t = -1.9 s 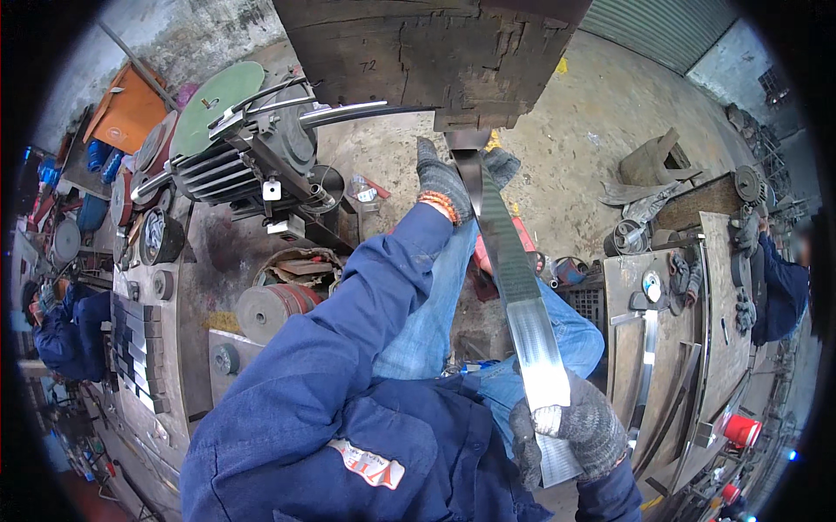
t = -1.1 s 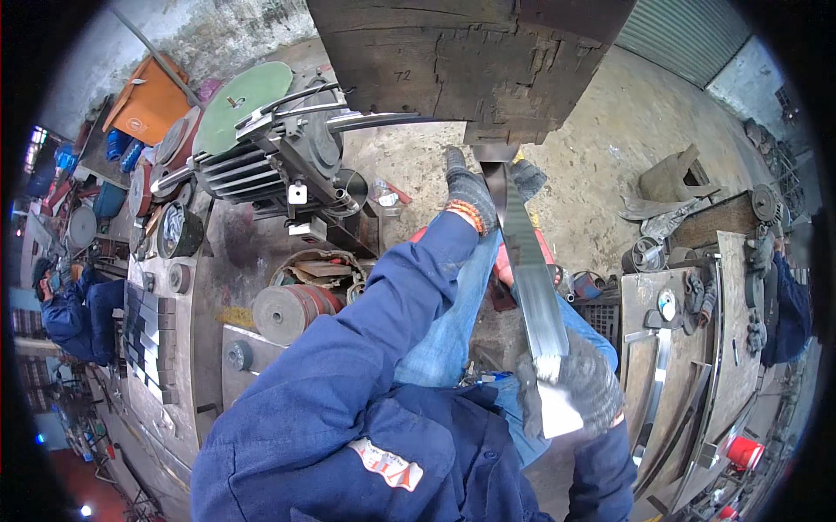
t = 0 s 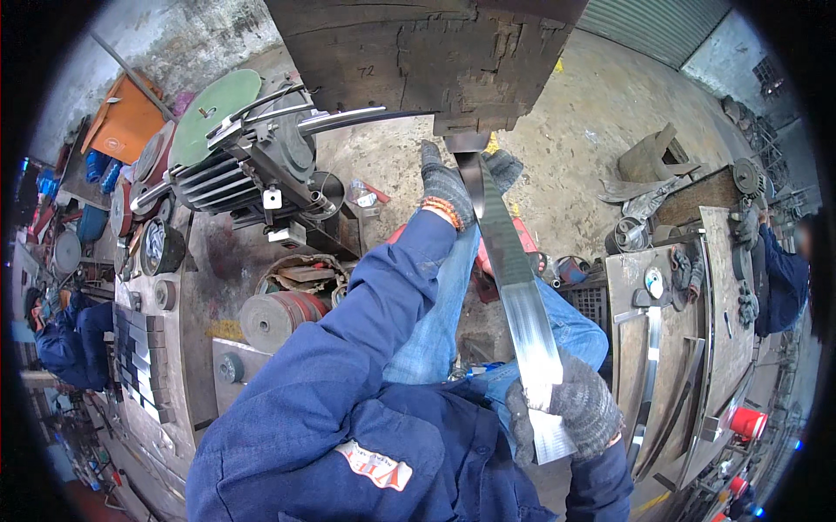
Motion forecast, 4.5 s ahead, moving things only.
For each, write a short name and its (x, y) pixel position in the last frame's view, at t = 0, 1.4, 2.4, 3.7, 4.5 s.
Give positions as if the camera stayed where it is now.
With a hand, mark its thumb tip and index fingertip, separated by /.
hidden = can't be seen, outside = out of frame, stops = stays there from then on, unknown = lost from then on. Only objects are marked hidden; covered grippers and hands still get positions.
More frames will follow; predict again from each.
polished steel bar with bent end: (515, 281) (512, 281) (511, 289) (498, 241) (545, 361)
left hand: (424, 149)/(487, 144) (420, 148)/(484, 145) (423, 147)/(482, 151) (418, 150)/(485, 144) (498, 242)/(554, 263)
right hand: (533, 394)/(526, 355) (534, 392)/(524, 356) (531, 420)/(523, 384) (523, 341)/(516, 320) (534, 482)/(533, 474)

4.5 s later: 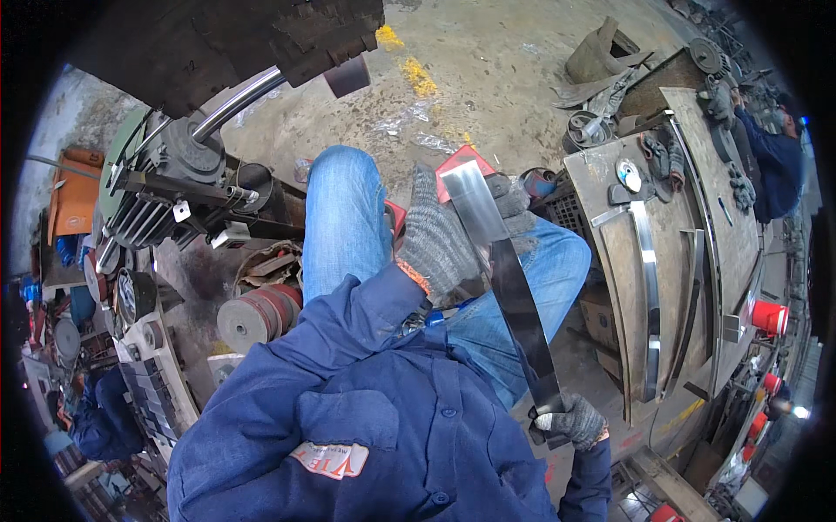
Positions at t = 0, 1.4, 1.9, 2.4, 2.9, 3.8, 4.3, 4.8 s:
polished steel bar with bent end: (512, 287) (720, 261) (668, 314) (583, 349) (596, 322) (730, 307) (685, 283) (670, 242)
left hand: (415, 169)/(490, 174) (596, 208)/(618, 168) (575, 277)/(582, 213) (520, 254)/(529, 197) (509, 262)/(518, 206) (441, 228)/(438, 215) (450, 225)/(449, 215) (442, 233)/(444, 222)
right hand: (541, 423)/(541, 414) (672, 278)/(670, 239) (730, 415)/(723, 411) (646, 333)/(632, 335) (640, 376)/(639, 366) (688, 311)/(690, 303) (656, 315)/(664, 308) (657, 188)/(654, 183)

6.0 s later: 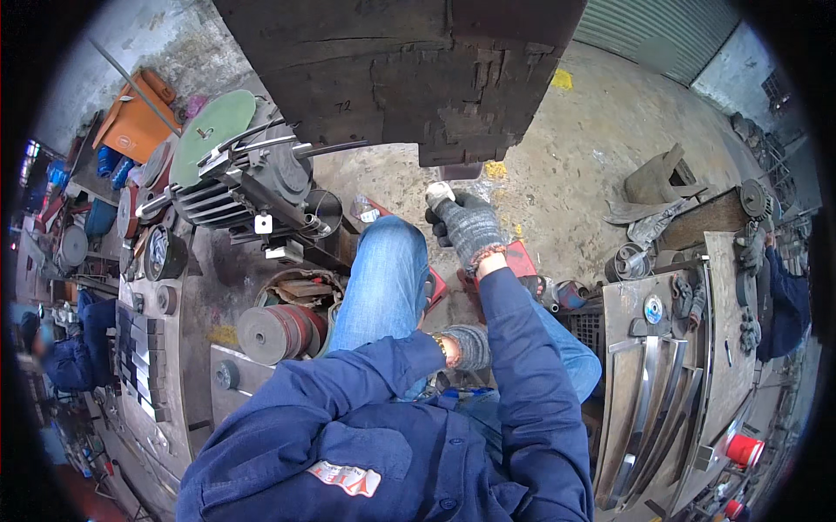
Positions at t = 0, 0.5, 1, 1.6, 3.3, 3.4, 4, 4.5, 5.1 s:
polished steel bar with bent end: (682, 425) (682, 425) (682, 425) (696, 460) (495, 305) (497, 301) (487, 284) stops
small white lump of polishing compound: (439, 194) (584, 224) (671, 348) stops
left hand: (504, 359)/(517, 360) (503, 384)/(513, 367) (504, 382)/(512, 363) (476, 367)/(485, 364) (526, 264)/(531, 252) (526, 258)/(532, 249) (520, 235)/(523, 235) (523, 241)/(526, 240) (521, 229)/(524, 230)
right hand: (481, 218)/(478, 229) (584, 223)/(575, 233) (680, 367)/(690, 364) (662, 483)/(672, 480) (479, 291)/(488, 291) (481, 289)/(488, 289) (477, 279)/(502, 262) (480, 278)/(496, 265) (482, 273)/(484, 255)

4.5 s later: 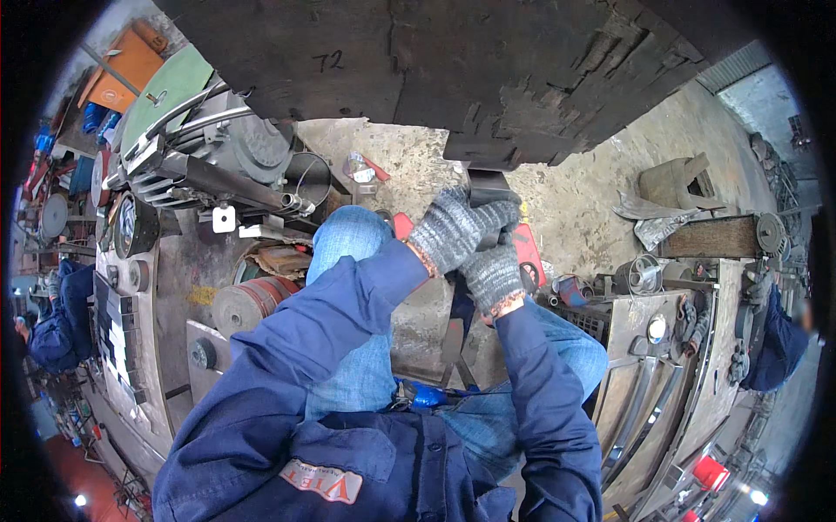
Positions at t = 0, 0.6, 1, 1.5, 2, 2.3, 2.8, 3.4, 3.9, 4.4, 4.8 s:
polished steel bar with bent end: (464, 295) (463, 288) (471, 302) (463, 289) (463, 297) (459, 289) (464, 300) (460, 288) (492, 265) (493, 427) outside
left hand: (509, 211)/(510, 207) (504, 191)/(508, 190) (521, 214)/(527, 206) (508, 192)/(509, 187) (503, 205)/(508, 197) (504, 191)/(505, 186) (510, 208)/(515, 200) (504, 190)/(506, 187) (517, 305)/(522, 271) outside/(591, 478) outside
right hand: (447, 245)/(466, 224) (449, 239)/(452, 214) (465, 239)/(465, 214) (457, 239)/(450, 219) (447, 235)/(450, 214) (453, 238)/(448, 212) (448, 241)/(452, 219) (459, 248)/(452, 228) (454, 280)/(462, 249) (495, 400)/(508, 376) (563, 502)/(589, 499)

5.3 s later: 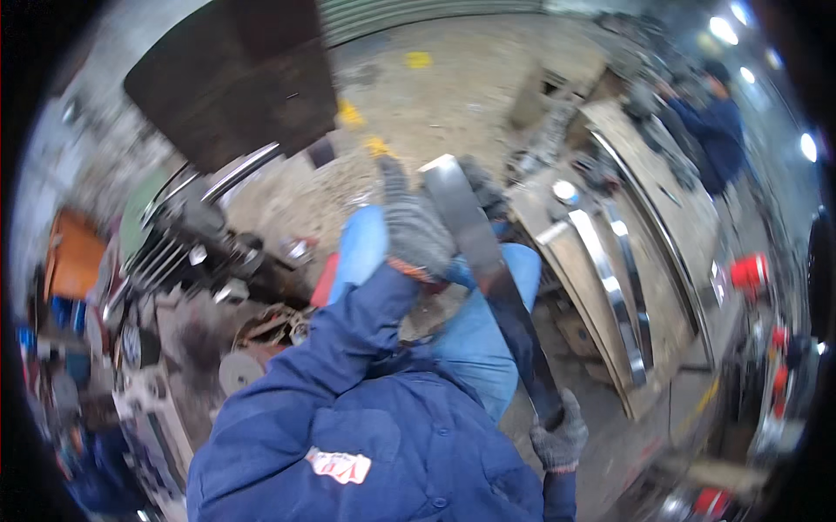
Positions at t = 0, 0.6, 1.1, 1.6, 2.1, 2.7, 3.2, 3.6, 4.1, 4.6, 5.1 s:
polished steel bar with bent end: (491, 274) (404, 263) (391, 246) (387, 234) (369, 220) (386, 246) (388, 247) (380, 234) (362, 219) (366, 220) (387, 246)
left hand: (402, 173)/(477, 169) (296, 190)/(353, 165) (288, 176)/(336, 154) (290, 172)/(338, 152) (285, 178)/(336, 152) (289, 185)/(332, 162) (289, 178)/(334, 157) (290, 177)/(335, 156) (287, 178)/(333, 154) (293, 184)/(339, 159) (294, 179)/(337, 155)
right hand: (540, 417)/(561, 391) (467, 393)/(489, 318) (441, 377)/(467, 291) (432, 352)/(453, 273) (398, 309)/(417, 240) (433, 358)/(448, 285) (439, 372)/(465, 298) (425, 342)/(443, 269) (395, 305)/(413, 241) (385, 287)/(399, 230) (448, 370)/(458, 298)

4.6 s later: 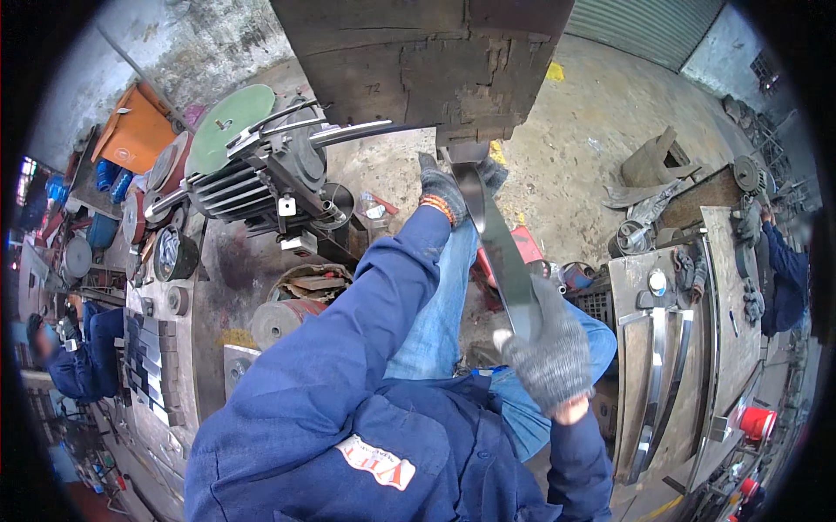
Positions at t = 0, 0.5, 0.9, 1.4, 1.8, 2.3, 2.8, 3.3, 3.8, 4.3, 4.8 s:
polished steel bar with bent end: (498, 241) (517, 287) (516, 275) (506, 254) (501, 236) (495, 228) (544, 340) (555, 348) (565, 325) (526, 295) (521, 280)
left hand: (421, 156)/(481, 153) (426, 152)/(483, 149) (423, 148)/(482, 146) (424, 149)/(480, 147) (423, 151)/(484, 148) (417, 152)/(479, 146) (477, 207)/(539, 224) (509, 227)/(566, 254) (551, 231)/(570, 236) (429, 162)/(492, 171) (425, 149)/(484, 151)
right hand: (506, 336)/(541, 281) (534, 443)/(576, 386) (525, 417)/(574, 359) (518, 380)/(560, 321) (509, 347)/(550, 294) (503, 315)/(537, 270) (547, 469)/(573, 442) (549, 458)/(576, 434) (556, 433)/(591, 400) (541, 453)/(582, 398) (533, 424)/(583, 366)

